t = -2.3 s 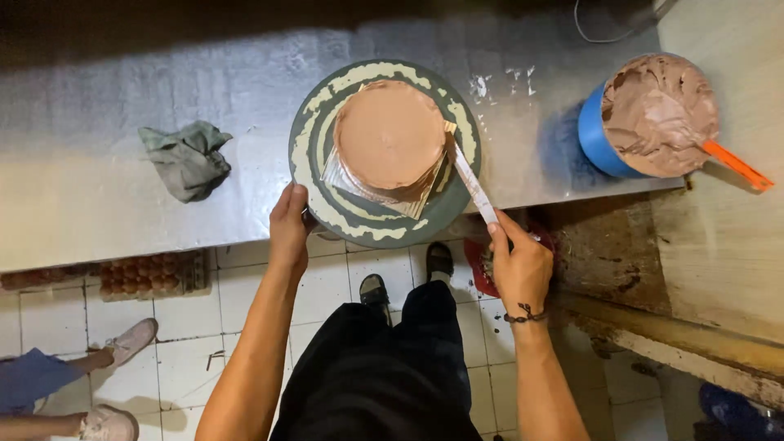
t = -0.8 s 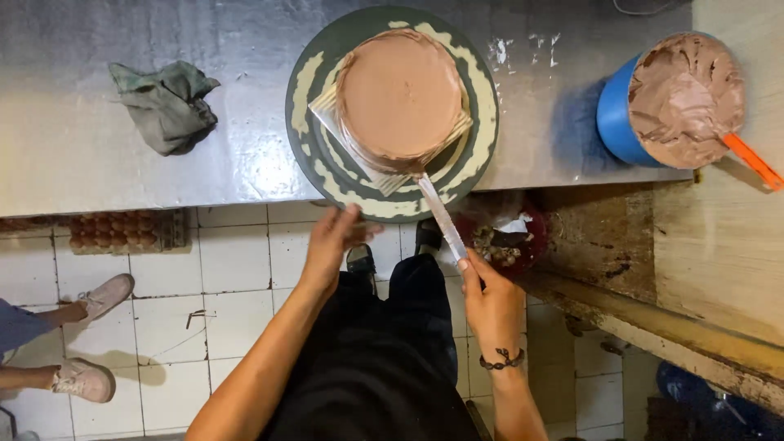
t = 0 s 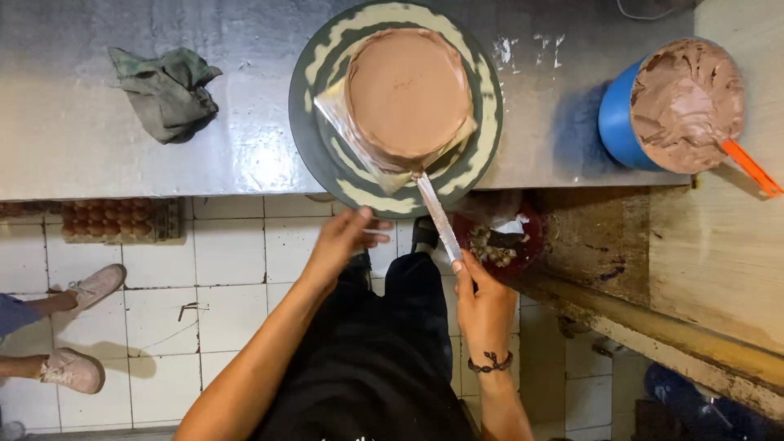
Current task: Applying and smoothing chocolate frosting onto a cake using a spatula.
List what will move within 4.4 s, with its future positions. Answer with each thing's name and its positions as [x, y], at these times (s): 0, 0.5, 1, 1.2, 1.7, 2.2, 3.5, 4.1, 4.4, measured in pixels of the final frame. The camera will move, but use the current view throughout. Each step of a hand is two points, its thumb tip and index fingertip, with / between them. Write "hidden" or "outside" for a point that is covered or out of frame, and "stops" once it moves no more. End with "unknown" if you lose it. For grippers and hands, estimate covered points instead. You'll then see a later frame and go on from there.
metal icing spatula with black handle: [445, 229] [443, 231] [430, 242] [523, 256] [625, 236] [522, 171] [619, 207] [589, 241] [518, 172]
worn green cake turntable: [396, 110] [393, 112] [389, 109] [395, 109] [392, 124] [403, 127] [390, 134] [406, 139] [413, 132]
chocolate frosted cake on gold board: [405, 98] [406, 96] [405, 97] [410, 96] [402, 111] [412, 116] [390, 123] [405, 129] [414, 119]
left hand: [361, 207]/[371, 218] [385, 224]/[392, 224] [364, 218]/[370, 209] [367, 228]/[371, 213] [352, 215]/[359, 208] [341, 200]/[349, 190] [321, 203]/[340, 197] [308, 169]/[317, 161] [326, 178]/[330, 159]
right hand: [456, 263]/[461, 251] [454, 266]/[461, 252] [449, 276]/[448, 261] [527, 288]/[531, 270] [586, 298]/[618, 262] [523, 237]/[532, 193] [613, 228]/[634, 209] [566, 302]/[590, 266] [515, 242]/[526, 199]

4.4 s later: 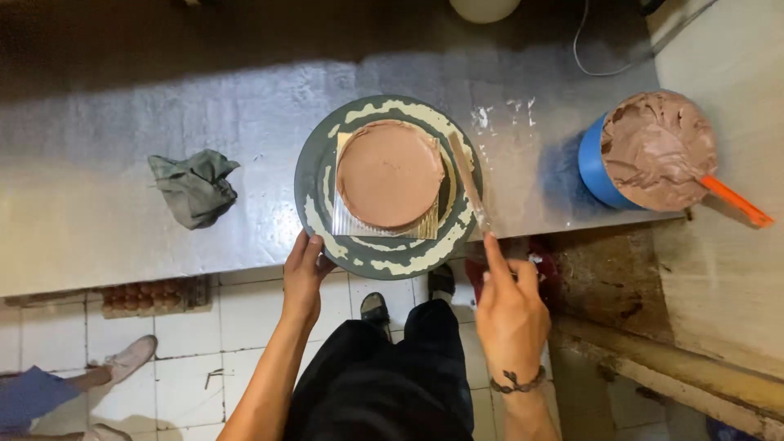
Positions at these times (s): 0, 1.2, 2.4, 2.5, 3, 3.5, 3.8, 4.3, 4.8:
metal icing spatula with black handle: [479, 212] [512, 258] [479, 212] [475, 212] [445, 210] [450, 261] [674, 220] [662, 316] [489, 224]
worn green cake turntable: [390, 187] [392, 188] [393, 188] [392, 189] [389, 189] [390, 188] [380, 188] [374, 192] [392, 187]
chocolate frosted cake on gold board: [390, 176] [396, 177] [397, 175] [397, 176] [392, 176] [394, 176] [382, 173] [374, 176] [398, 174]
left hand: [316, 237]/[321, 220] [310, 242]/[318, 226] [322, 240]/[324, 225] [322, 241]/[324, 225] [320, 243]/[326, 228] [321, 243]/[326, 228] [314, 258]/[331, 248] [322, 252]/[330, 241] [325, 244]/[329, 231]
right hand: [488, 275]/[490, 235] [517, 280]/[521, 240] [486, 274]/[489, 233] [481, 271]/[483, 230] [456, 271]/[454, 229] [470, 303]/[465, 260] [634, 257]/[666, 228] [640, 370]/[667, 333] [494, 285]/[499, 244]

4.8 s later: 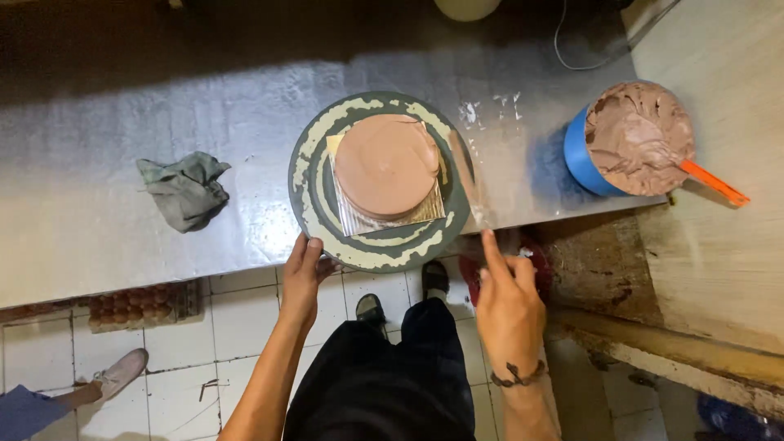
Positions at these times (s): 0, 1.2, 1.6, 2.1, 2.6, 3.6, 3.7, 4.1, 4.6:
metal icing spatula with black handle: [479, 213] [472, 244] [572, 224] [610, 241] [515, 230] [430, 206] [419, 210] [550, 225] [629, 172]
worn green cake turntable: [381, 181] [379, 180] [360, 181] [360, 181] [383, 186] [378, 183] stops
chocolate frosted cake on gold board: [386, 168] [385, 167] [361, 166] [361, 166] [389, 174] [384, 171] stops
left hand: [315, 240]/[318, 227] [311, 249]/[317, 234] [289, 259]/[304, 253] [306, 258]/[326, 261] [308, 233]/[308, 217] [315, 241]/[317, 223] [317, 240]/[317, 223] [302, 249]/[315, 240] [299, 258]/[316, 257]
right hand: [486, 273]/[489, 232] [494, 305]/[482, 265] [574, 251]/[587, 230] [593, 295]/[612, 259] [518, 292]/[529, 250] [443, 267]/[440, 223] [433, 271]/[430, 226] [551, 270]/[547, 247] [601, 216]/[630, 190]

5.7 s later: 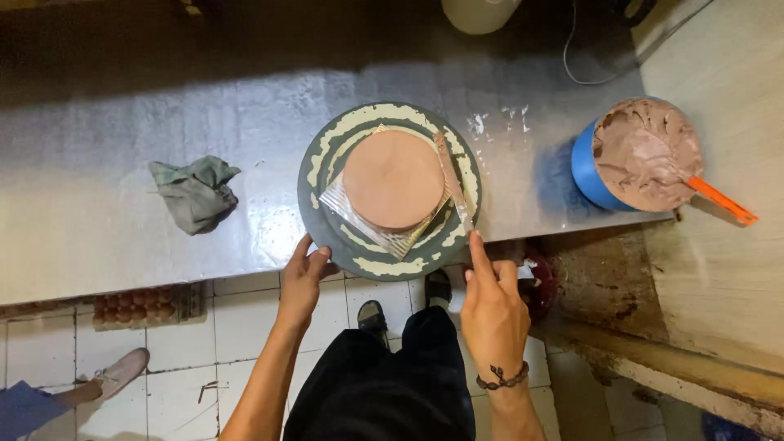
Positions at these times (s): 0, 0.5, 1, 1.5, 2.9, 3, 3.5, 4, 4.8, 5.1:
metal icing spatula with black handle: [464, 213] [436, 212] [592, 234] [613, 210] [505, 163] stops
worn green cake turntable: [390, 191] [389, 190] [382, 186] [382, 186] [382, 186] [379, 187] [358, 176] [360, 170] [358, 169] [352, 169]
chocolate frosted cake on gold board: [393, 181] [391, 179] [384, 176] [384, 176] [384, 176] [382, 177] [361, 165] [364, 158] [362, 155] [358, 157]
grey-green cloth: [196, 194] [196, 194] [196, 194] [196, 194] [481, 293] [480, 288] [454, 219] [459, 222] [430, 243] [413, 252]
left hand: [325, 247]/[318, 229] [337, 254]/[329, 235] [310, 266]/[318, 253] [215, 215]/[191, 192] [357, 286]/[356, 274] [353, 263]/[351, 252] [356, 236]/[331, 227] [362, 234]/[333, 228] [370, 231]/[336, 230] [377, 235]/[350, 234]
right hand: [468, 275]/[474, 233] [444, 273]/[447, 231] [576, 263]/[572, 238] [587, 255]/[611, 225] [491, 276]/[482, 274] [478, 265]/[472, 257] [433, 200]/[430, 178] [445, 194]/[437, 176] [416, 229]/[408, 199] [397, 243]/[387, 216]

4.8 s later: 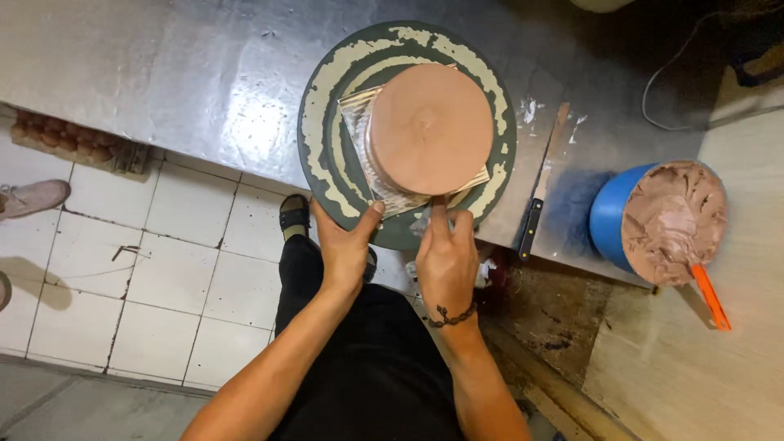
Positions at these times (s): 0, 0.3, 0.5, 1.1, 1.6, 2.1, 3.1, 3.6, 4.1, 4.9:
worn green cake turntable: [407, 136] [401, 132] [402, 130] [400, 131] [398, 139] [411, 137] [407, 140] [404, 141] [405, 139] [424, 158]
chocolate frosted cake on gold board: [428, 131] [421, 129] [422, 125] [420, 124] [416, 133] [425, 128] [421, 138] [416, 144] [422, 141] [440, 151]
grey-green cloth: [428, 233] [403, 234] [408, 233] [429, 223] [397, 235] [442, 238] [392, 237] [414, 244] [389, 234] [300, 257]
left hand: [380, 205]/[340, 181] [385, 212]/[354, 193] [386, 226]/[374, 213] [347, 196]/[342, 188] [361, 214]/[360, 210] [333, 199]/[341, 198] [385, 236]/[393, 235] [335, 195]/[335, 183] [384, 234]/[385, 224] [291, 245]/[306, 257]
right hand: [430, 226]/[439, 191] [404, 234]/[408, 200] [397, 233]/[401, 199] [430, 223]/[434, 197] [393, 236]/[398, 204] [427, 233]/[429, 200] [387, 240]/[393, 207] [408, 243]/[413, 209] [387, 243]/[391, 207] [331, 340]/[317, 321]

